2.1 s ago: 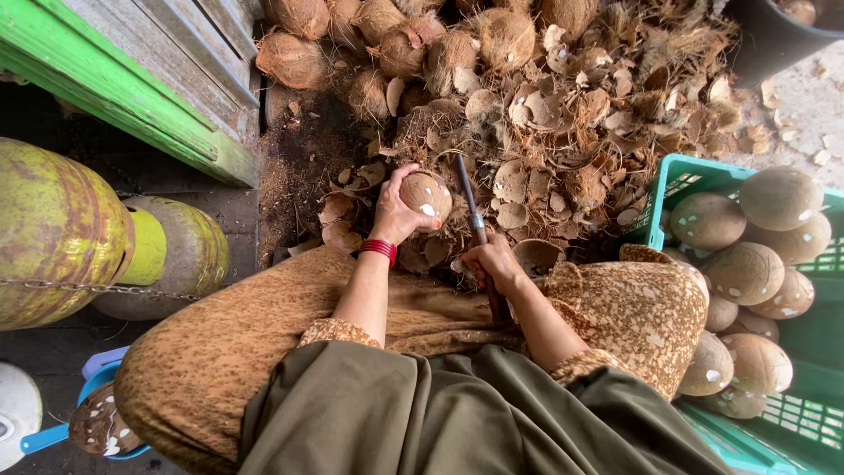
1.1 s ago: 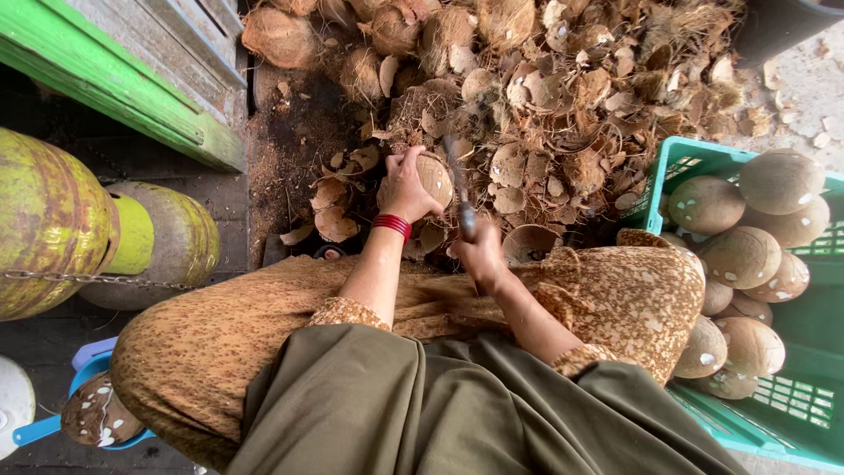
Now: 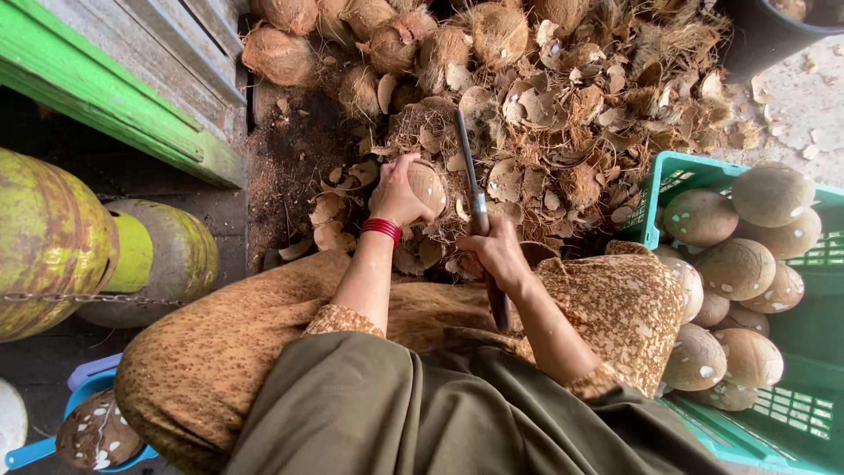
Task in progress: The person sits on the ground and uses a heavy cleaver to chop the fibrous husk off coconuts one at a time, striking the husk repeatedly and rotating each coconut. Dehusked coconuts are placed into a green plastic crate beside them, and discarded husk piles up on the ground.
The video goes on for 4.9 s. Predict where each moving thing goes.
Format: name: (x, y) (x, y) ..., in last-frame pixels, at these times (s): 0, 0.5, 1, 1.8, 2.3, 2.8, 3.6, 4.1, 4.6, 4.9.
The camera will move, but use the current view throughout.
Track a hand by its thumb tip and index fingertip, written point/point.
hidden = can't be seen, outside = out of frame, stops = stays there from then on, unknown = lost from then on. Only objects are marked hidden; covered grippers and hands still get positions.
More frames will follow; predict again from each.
cleaver with wooden handle: (477, 203) (469, 213) (482, 222) (474, 228) (515, 162) (477, 222) (472, 220) (479, 202) (488, 220) (470, 212)
smooth coconut with white spots: (419, 190) (414, 192) (414, 195) (430, 183) (424, 187) (404, 193) (396, 198) (432, 185) (419, 183) (416, 189)
left hand: (433, 220)/(418, 155) (424, 223)/(409, 161) (423, 229)/(416, 169) (447, 214)/(425, 151) (440, 222)/(416, 162) (427, 215)/(395, 165) (417, 221)/(384, 170) (447, 219)/(425, 154) (435, 218)/(406, 155) (437, 218)/(401, 163)
right hand: (464, 241)/(471, 241) (458, 249)/(464, 248) (463, 256)/(470, 240) (453, 262)/(461, 252) (481, 234)/(495, 239) (463, 256)/(471, 247) (461, 256)/(468, 251) (479, 243)/(480, 235) (473, 256)/(481, 252) (462, 249)/(468, 248)

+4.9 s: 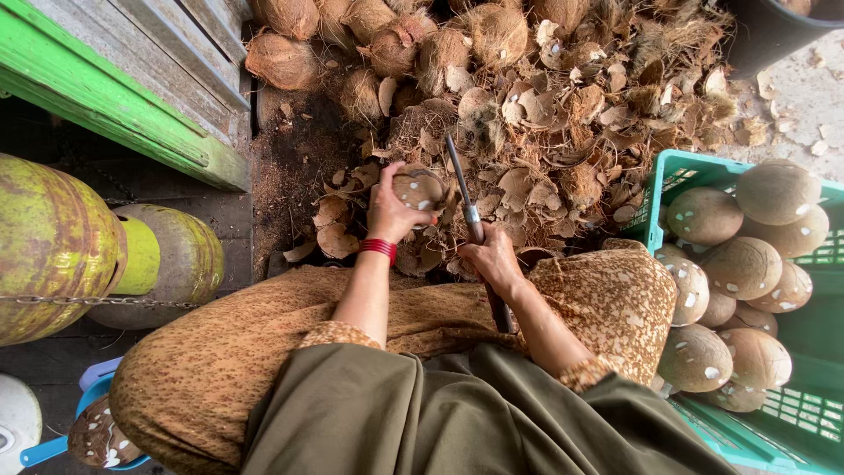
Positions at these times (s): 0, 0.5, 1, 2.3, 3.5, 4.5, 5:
cleaver with wooden handle: (471, 214) (464, 229) (466, 231) (475, 191) (483, 202) (520, 180) (492, 221)
smooth coconut with white spots: (417, 191) (422, 190) (419, 192) (420, 186) (425, 189) (438, 197) (426, 186)
left hand: (438, 220)/(402, 165) (443, 222)/(412, 162) (438, 220)/(395, 169) (423, 220)/(420, 157) (445, 215)/(415, 163) (455, 234)/(443, 172) (433, 202)/(401, 156)
right hand: (463, 250)/(469, 249) (450, 261)/(461, 257) (460, 266)/(463, 262) (457, 228)/(472, 235) (469, 241)/(477, 238) (479, 229)/(490, 236) (476, 255)/(483, 252)

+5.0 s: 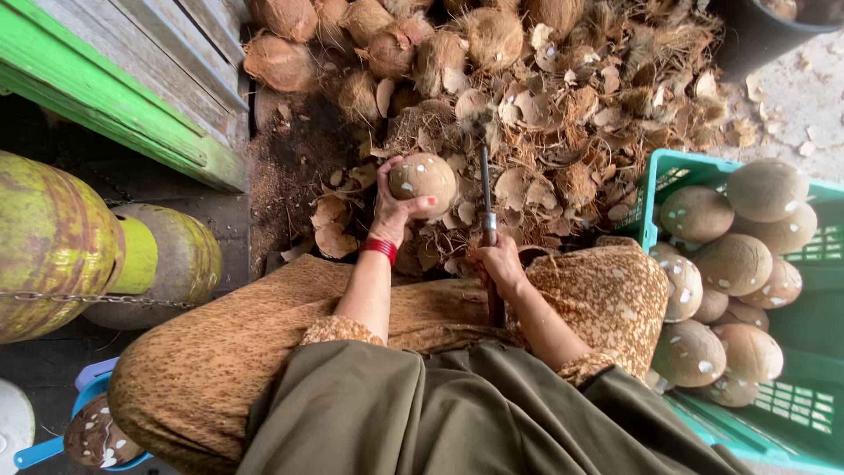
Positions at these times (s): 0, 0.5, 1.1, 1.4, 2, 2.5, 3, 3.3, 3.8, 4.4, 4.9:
cleaver with wooden handle: (489, 220) (479, 212) (486, 220) (463, 227) (475, 177) (510, 198) (506, 186) (506, 174) stops
smooth coconut with white spots: (425, 185) (423, 191) (409, 196) (395, 195) (527, 196) (790, 320) stops
hairy brown coconut: (493, 38) (493, 38) (493, 38) (493, 38) (493, 38) (493, 38) (493, 38) (493, 38) (503, 35) (522, 49) (503, 149)
left hand: (431, 202)/(399, 157) (444, 214)/(413, 165) (427, 223)/(398, 171) (396, 189)/(375, 184) (501, 178)/(519, 165) (620, 213)/(603, 163) (466, 206)/(418, 151) (473, 216)/(431, 160) (477, 222)/(435, 164) (476, 215)/(433, 161) (450, 173)/(408, 148)
right hand: (474, 255)/(480, 252) (469, 253)/(474, 246) (473, 256)/(480, 250) (455, 265)/(463, 261) (466, 229)/(471, 219) (499, 221)/(505, 215) (504, 158)/(516, 149) (495, 81)/(496, 76) (479, 65)/(493, 70) (550, 41)/(548, 58) (548, 120)/(542, 137)

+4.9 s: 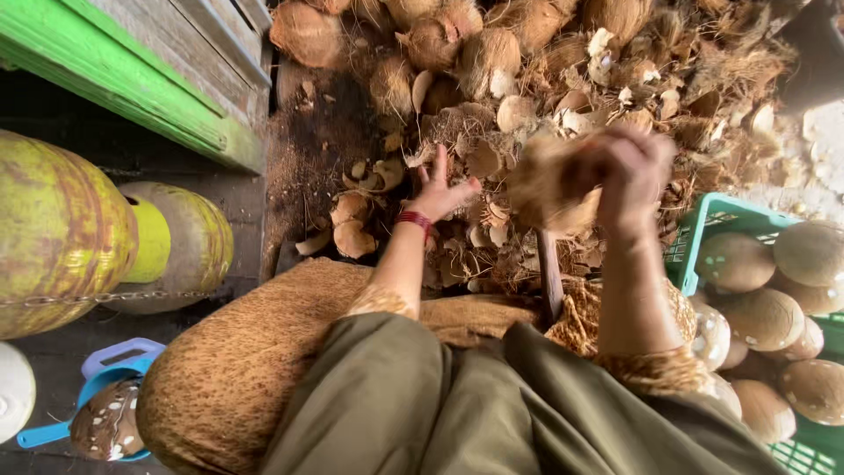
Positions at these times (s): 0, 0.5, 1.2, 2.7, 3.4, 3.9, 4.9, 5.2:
cleaver with wooden handle: (547, 251) (539, 185) (531, 201) (595, 156) (583, 166) (542, 216) (517, 239) (531, 216)
hairy brown coconut: (554, 182) (478, 227) (409, 216) (396, 185) (462, 192) (472, 194) stops
left hand: (482, 182)/(437, 146) (493, 247)/(477, 179) (379, 196)/(372, 191) (358, 177)/(357, 161) (466, 226)/(457, 157) (469, 217)/(475, 152) (468, 211)/(489, 162) (463, 214)/(475, 155)
right hand: (605, 152)/(596, 171) (522, 231)/(529, 216) (512, 231)/(515, 224) (596, 190)/(596, 190) (554, 215)/(564, 218) (526, 258)/(533, 258) (493, 270)/(502, 269) (515, 261)/(523, 262)

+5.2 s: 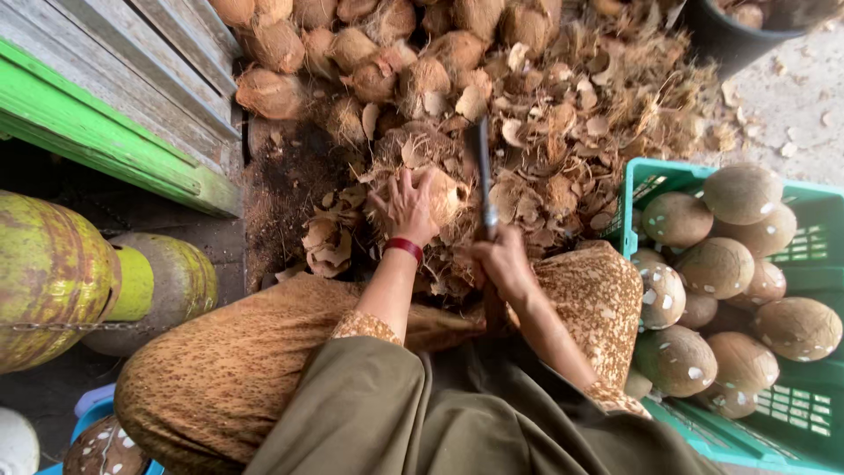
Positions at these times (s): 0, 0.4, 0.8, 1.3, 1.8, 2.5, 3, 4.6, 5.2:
cleaver with wooden handle: (488, 214) (471, 244) (482, 213) (491, 235) (469, 230) (454, 224) (457, 238) (448, 234) (474, 212)
hairy brown coconut: (430, 198) (425, 199) (415, 196) (415, 203) (398, 199) (414, 206) (410, 202) (415, 204) (417, 199)
left hand: (428, 225)/(428, 169) (428, 232)/(419, 171) (434, 224)/(396, 171) (421, 233)/(429, 169) (430, 222)/(374, 182) (434, 229)/(402, 174) (432, 232)/(395, 176) (427, 233)/(392, 182) (428, 234)/(398, 172)
right hand: (472, 252)/(478, 251) (456, 273)/(462, 272) (461, 252)/(463, 252) (474, 261)/(479, 261) (453, 250)/(456, 250) (451, 258)/(452, 254) (458, 251)/(451, 249) (453, 253)/(447, 249) (459, 229)/(463, 230)

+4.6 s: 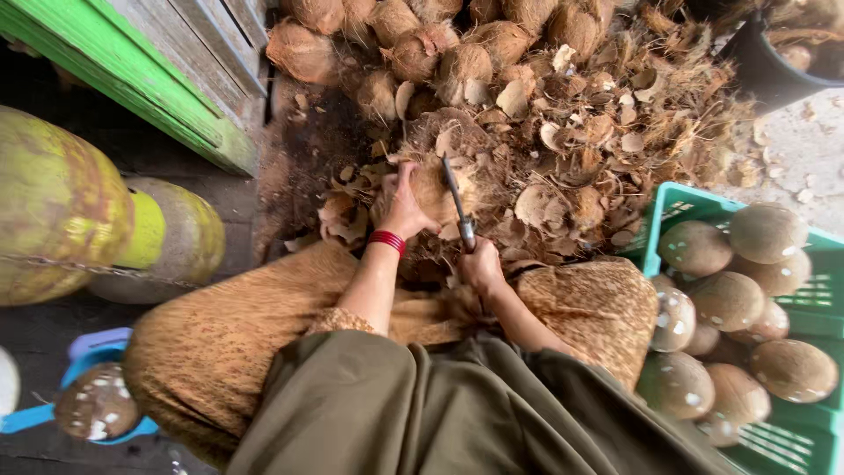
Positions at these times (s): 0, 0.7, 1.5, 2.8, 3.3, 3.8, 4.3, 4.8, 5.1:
cleaver with wooden handle: (466, 227) (503, 210) (474, 227) (558, 159) (487, 214) (468, 217) (516, 198) (507, 219) (517, 220)
hairy brown coconut: (437, 191) (440, 187) (438, 188) (444, 183) (434, 202) (437, 224) (427, 185) (418, 192) (425, 193)
left hand: (444, 223)/(416, 166) (445, 224)/(426, 156) (450, 226)/(415, 138) (451, 223)/(419, 154) (439, 238)/(430, 166) (448, 259)/(436, 197) (458, 209)/(409, 169) (423, 204)/(387, 181) (440, 227)/(415, 167)
right hand: (468, 246)/(462, 242) (484, 224)/(488, 226) (467, 265)/(463, 253) (523, 208)/(531, 206) (476, 246)/(480, 243) (474, 230)/(476, 238) (492, 229)/(498, 226) (492, 247)/(492, 245) (498, 245)/(504, 243)

